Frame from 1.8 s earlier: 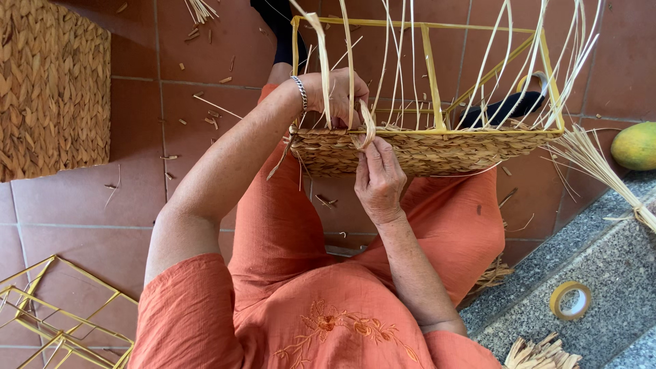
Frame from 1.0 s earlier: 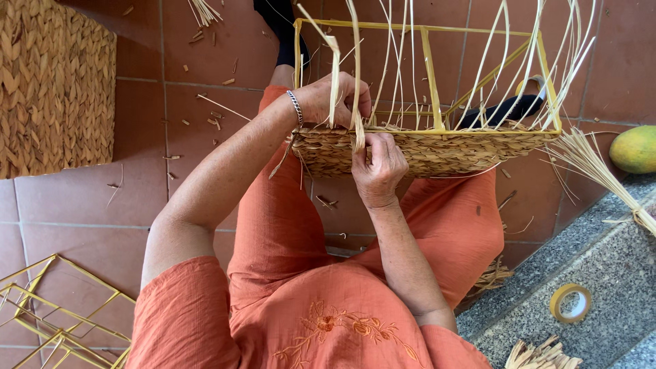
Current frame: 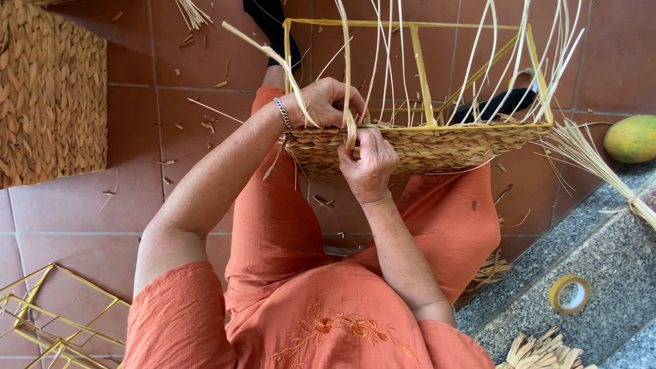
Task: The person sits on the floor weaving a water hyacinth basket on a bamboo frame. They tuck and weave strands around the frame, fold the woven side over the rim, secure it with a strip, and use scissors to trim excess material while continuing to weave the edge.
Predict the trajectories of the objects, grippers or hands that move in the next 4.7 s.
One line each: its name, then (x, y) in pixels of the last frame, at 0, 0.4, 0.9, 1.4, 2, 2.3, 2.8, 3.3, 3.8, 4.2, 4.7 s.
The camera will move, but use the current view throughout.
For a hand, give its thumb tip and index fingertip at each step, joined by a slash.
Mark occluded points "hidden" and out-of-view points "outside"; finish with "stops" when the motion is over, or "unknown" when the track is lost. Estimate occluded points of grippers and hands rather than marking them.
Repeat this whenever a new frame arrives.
water hyacinth weaving strand: (351, 131) (347, 144) (349, 144) (365, 154) (366, 134) (371, 124) (364, 114) (369, 119) (365, 122) (363, 139) (372, 150)
left hand: (354, 126)/(361, 116) (343, 124)/(353, 122) (344, 143)/(346, 125) (346, 134)/(345, 125) (357, 121)/(347, 89) (357, 114)/(360, 96) (366, 106)/(362, 99) (365, 129)/(368, 116) (364, 130)/(371, 122) (355, 129)/(367, 128) (352, 142)/(365, 129)
right hand: (348, 140)/(356, 137) (341, 176)/(345, 175) (339, 159)/(350, 149) (372, 151)/(371, 149) (370, 144)/(370, 161) (373, 125)/(367, 145) (366, 150)/(370, 133) (369, 150)/(370, 136) (364, 140)/(374, 137) (372, 162)/(377, 162) (365, 168)/(378, 152)

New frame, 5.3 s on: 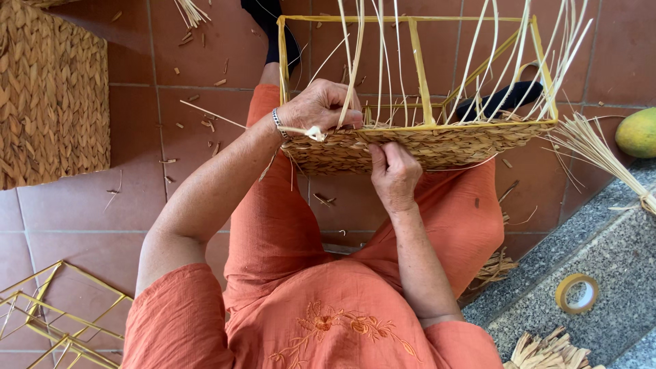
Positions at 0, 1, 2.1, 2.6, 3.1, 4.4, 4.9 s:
water hyacinth weaving strand: (369, 141) (366, 119) (373, 120) (363, 120) (362, 148) (377, 143) (370, 124)
left hand: (359, 120)/(355, 123) (356, 118)/(353, 76) (365, 124)/(368, 113) (364, 116)/(369, 110) (351, 133)/(365, 123) (364, 112)/(367, 102) (367, 121)/(370, 106)
right hand: (371, 144)/(379, 152) (368, 126)/(371, 147) (368, 144)/(370, 132) (357, 133)/(367, 139) (355, 177)/(365, 174) (390, 144)/(383, 151) (381, 119)/(378, 137)

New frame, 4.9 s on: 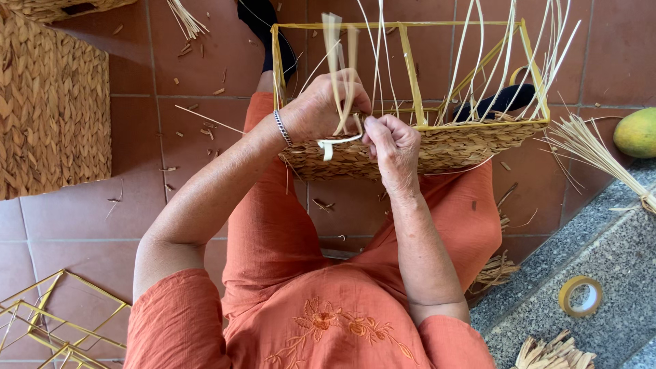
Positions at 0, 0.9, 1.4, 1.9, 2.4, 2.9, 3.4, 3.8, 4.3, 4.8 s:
partly woven basket on yellow frame: (412, 122) (412, 123) (412, 121) (412, 121) (412, 123) (410, 120) (410, 123) (403, 151) (383, 159) (388, 143)
water hyacinth weaving strand: (364, 128) (368, 125) (363, 125) (361, 125) (375, 147) (374, 140) (373, 132) (359, 158) (346, 173) (358, 159)
left hand: (361, 125)/(363, 110) (372, 124)/(372, 114) (372, 125)/(378, 121) (372, 127)/(379, 125) (368, 126)/(377, 126) (280, 123)/(292, 114) (374, 128)/(369, 120) (362, 133)/(357, 134) (328, 136)/(324, 137) (326, 185)/(329, 165)
right hand: (374, 123)/(372, 141) (375, 149)/(375, 134) (376, 149)/(373, 137) (370, 136)/(378, 138) (381, 168)/(385, 169) (376, 150)/(381, 152) (372, 140)/(377, 150) (371, 169)/(378, 176) (472, 272)/(468, 271) (426, 261)/(429, 260)

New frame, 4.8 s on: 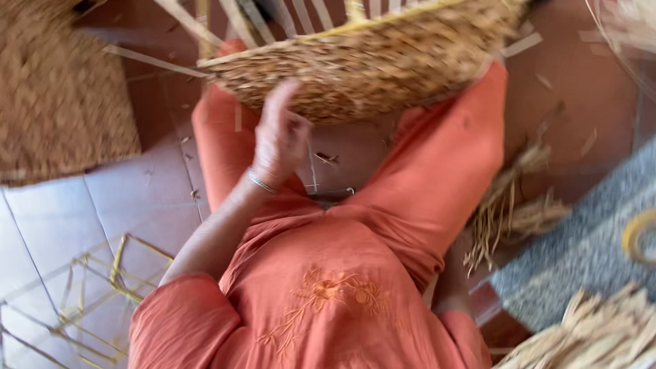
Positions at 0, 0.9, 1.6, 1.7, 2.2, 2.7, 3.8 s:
partly woven basket on yellow frame: (359, 51) outside (323, 2) (325, 4) (326, 3) (318, 1) (315, 3)
dark metal scissors: hidden (401, 128) (287, 79) (287, 80) (284, 72) (282, 74) (305, 115)
water hyacinth weaving strand: (318, 76) (323, 39) stops
left hand: (295, 113)/(295, 89) (230, 69)/(209, 55) (234, 70)/(233, 69) (235, 72)/(238, 71) (236, 73)/(245, 82) (229, 79)/(234, 70) (182, 86)/(185, 86)
right hand: (448, 203)/(454, 203) (415, 136)/(392, 111) (271, 81)/(286, 81) (271, 81)/(285, 81) (270, 77)/(279, 70) (266, 82)/(281, 71) (289, 134)/(293, 101)

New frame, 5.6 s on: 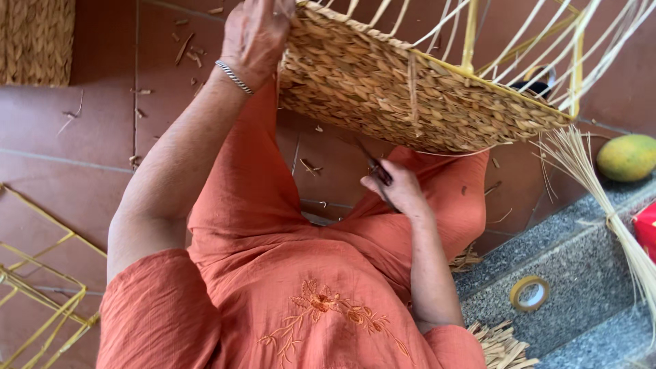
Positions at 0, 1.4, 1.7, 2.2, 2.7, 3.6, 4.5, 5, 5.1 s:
partly woven basket on yellow frame: (425, 72) (386, 90) (400, 82) (438, 104) (410, 82) (411, 84) (416, 79) stops
dark metal scissors: (377, 172) (348, 183) (399, 204) (485, 197) (478, 184) (476, 171) hidden hidden hidden
water hyacinth weaving strand: (413, 92) (413, 92) (413, 92) hidden hidden hidden hidden (387, 93) (384, 89)
left hand: (276, 2)/outside (285, 57)/(272, 48) (271, 99)/(247, 96) (536, 155)/(532, 152) (513, 136)/(505, 131) (503, 148)/(503, 149) (383, 152)/(393, 147) (380, 71)/(412, 65) (382, 67)/(413, 60)
right hand: (361, 180)/(374, 168) (354, 192)/(349, 165) (389, 211)/(401, 189) (510, 194)/(487, 171) (495, 171)/(481, 163) (487, 155)/(482, 159) (441, 204)/(441, 212) (477, 212)/(476, 212) (512, 211)/(511, 207)

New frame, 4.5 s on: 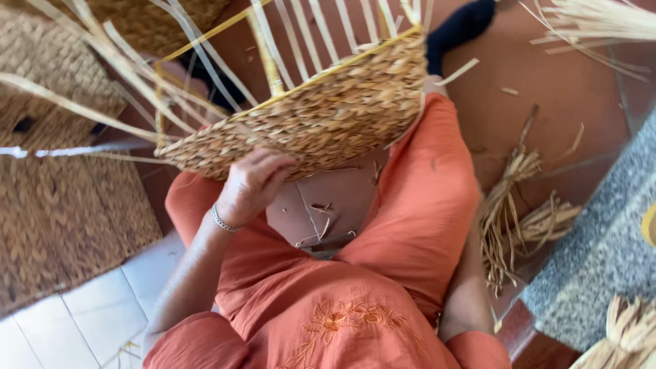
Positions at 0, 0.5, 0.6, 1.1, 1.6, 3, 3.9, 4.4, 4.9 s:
partly woven basket on yellow frame: (292, 97) (292, 97) (289, 91) (309, 84) (309, 86) (315, 84) stops
water hyacinth weaving strand: hidden (233, 135) (232, 133) (266, 128) (258, 123) (251, 107) (256, 105) (253, 108) (264, 136)
left hand: (287, 172)/(289, 164) (206, 129)/(210, 112) (209, 124)/(210, 108) (237, 112)/(221, 103) (226, 116)/(226, 103) (244, 101)/(245, 96) (253, 108)/(256, 99) (247, 109)/(253, 98) (247, 120)/(245, 106)
right hand: (463, 166)/(475, 174) (503, 154)/(506, 154) (528, 132)/(528, 126) (271, 143)/(274, 133) (262, 135)/(263, 142) (261, 132)/(241, 116) (256, 125)/(258, 116) (247, 119)/(248, 119) (267, 159)/(272, 155)

